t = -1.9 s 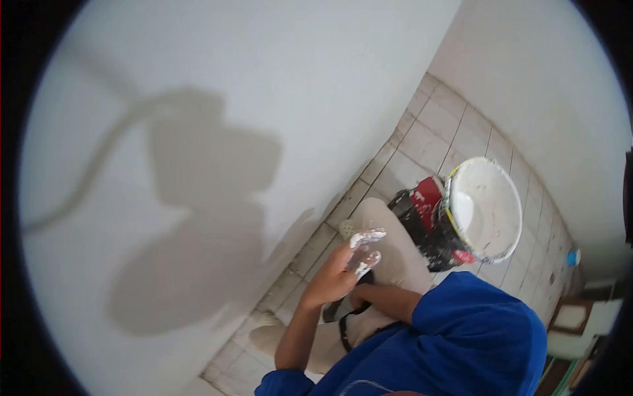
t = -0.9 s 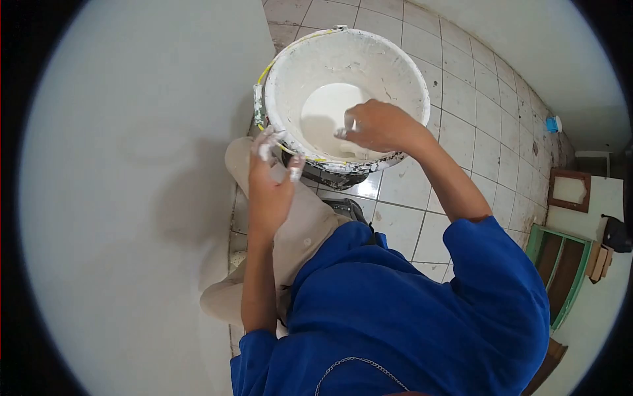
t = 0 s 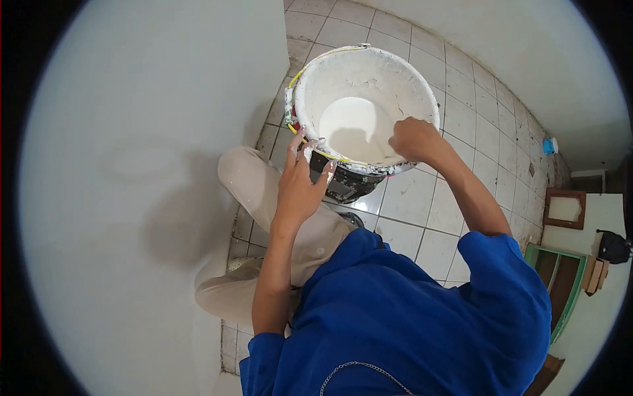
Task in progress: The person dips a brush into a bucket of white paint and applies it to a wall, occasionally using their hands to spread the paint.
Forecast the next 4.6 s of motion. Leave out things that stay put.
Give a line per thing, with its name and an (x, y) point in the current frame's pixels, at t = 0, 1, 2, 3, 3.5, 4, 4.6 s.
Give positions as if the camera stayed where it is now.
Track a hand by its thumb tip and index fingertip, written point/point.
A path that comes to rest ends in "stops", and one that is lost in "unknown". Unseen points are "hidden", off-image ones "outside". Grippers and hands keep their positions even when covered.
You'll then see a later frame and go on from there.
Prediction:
white paintbrush: (390, 147) (437, 136) (429, 133) (437, 129) (250, 101) (196, 197) (179, 180)
left hand: (331, 165)/(316, 142) (330, 170)/(314, 146) (341, 169)/(326, 144) (354, 200)/(347, 170) (190, 233)/(183, 229) (199, 250)/(196, 245) (201, 235)/(198, 230)
right hand: (395, 143)/(404, 142) (449, 164)/(462, 147) (442, 161)/(451, 152) (444, 147)/(446, 155) (276, 126)/(267, 124) (205, 198)/(211, 207) (193, 187)/(203, 195)

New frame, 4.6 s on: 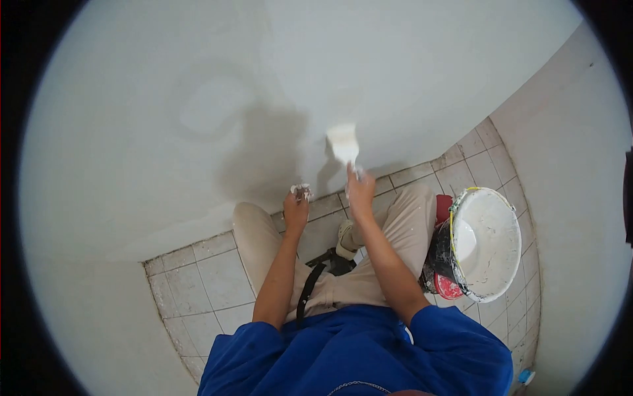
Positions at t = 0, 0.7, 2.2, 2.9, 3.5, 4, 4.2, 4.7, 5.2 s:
white paintbrush: (345, 148) (350, 140) (343, 112) (325, 146) (320, 153) (316, 128) (319, 176) (322, 178) (313, 171)
right hand: (350, 166)/(347, 177) (361, 159)/(359, 170) (353, 135)/(348, 145) (329, 163)/(332, 167) (328, 184)/(333, 175) (326, 165)/(326, 155) (330, 197)/(330, 190) (334, 198)/(336, 188) (326, 194)/(327, 185)

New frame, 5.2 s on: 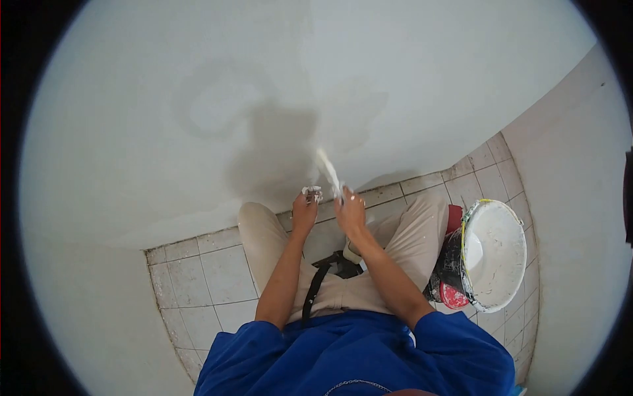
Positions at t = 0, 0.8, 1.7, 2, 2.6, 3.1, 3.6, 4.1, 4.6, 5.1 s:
white paintbrush: (329, 172) (328, 169) (334, 170) (335, 174) (339, 171) (339, 168) (333, 157) (322, 174) (322, 166) (337, 182)
right hand: (341, 196)/(342, 188) (337, 197)/(340, 188) (340, 198)/(343, 188) (342, 200)/(347, 189) (346, 195)/(349, 186) (346, 194)/(350, 183) (338, 190)/(342, 179) (330, 198)/(335, 186) (328, 197)/(334, 186) (342, 201)/(346, 195)

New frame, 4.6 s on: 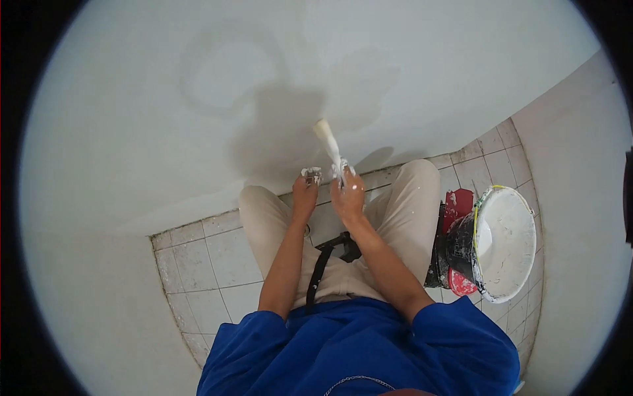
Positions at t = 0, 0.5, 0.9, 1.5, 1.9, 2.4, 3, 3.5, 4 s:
white paintbrush: (329, 145) (345, 161) (342, 159) (339, 166) (349, 131) (340, 145) (340, 149) (340, 160) (345, 151)
right hand: (336, 177)/(341, 165) (350, 182)/(355, 175) (347, 181)/(351, 175) (341, 173)/(338, 180) (353, 151)/(348, 155) (347, 161)/(343, 166) (345, 162)/(342, 168) (344, 168)/(341, 175) (350, 164)/(347, 171)

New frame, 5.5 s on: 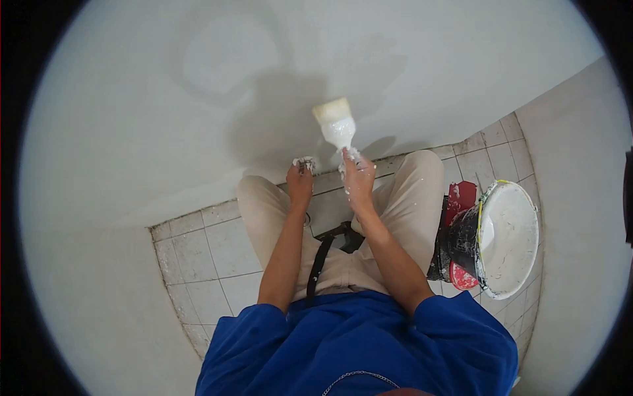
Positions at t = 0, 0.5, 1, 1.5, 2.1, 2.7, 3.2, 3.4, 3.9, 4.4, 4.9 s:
white paintbrush: (338, 129) (335, 150) (334, 163) (340, 139) (456, 120) (502, 251) (492, 250) (503, 246) (565, 221) (375, 130) (331, 154)
left hand: (306, 166)/(307, 162) (310, 166)/(312, 164) (307, 167)/(307, 165) (306, 168)/(308, 163) (311, 168)/(315, 161) (453, 211)/(466, 198) (468, 243)/(478, 236) (472, 245)/(481, 238) (379, 171)/(386, 161) (299, 174)/(305, 169) (301, 172)/(306, 168)
right hand: (346, 148)/(338, 154) (340, 161)/(336, 172) (337, 173)/(336, 183) (346, 157)/(342, 160) (460, 152)/(452, 152) (511, 262)/(512, 262) (498, 259)/(499, 259) (513, 257)/(515, 253) (554, 252)/(558, 240) (386, 153)/(374, 155) (337, 163)/(332, 175)

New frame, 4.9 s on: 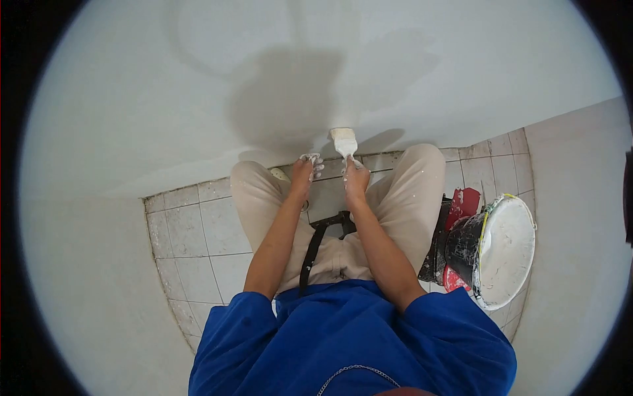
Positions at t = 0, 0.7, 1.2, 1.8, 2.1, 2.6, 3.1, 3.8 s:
white paintbrush: (345, 145) (348, 139) (346, 143) (340, 139) (348, 150) (358, 138) (369, 131) (384, 137)
right hand: (349, 155)/(343, 166) (354, 154)/(348, 164) (351, 157)/(344, 168) (343, 151)/(338, 158) (353, 159)/(346, 169) (361, 147)/(356, 156) (371, 147)/(365, 155) (385, 154)/(376, 160)

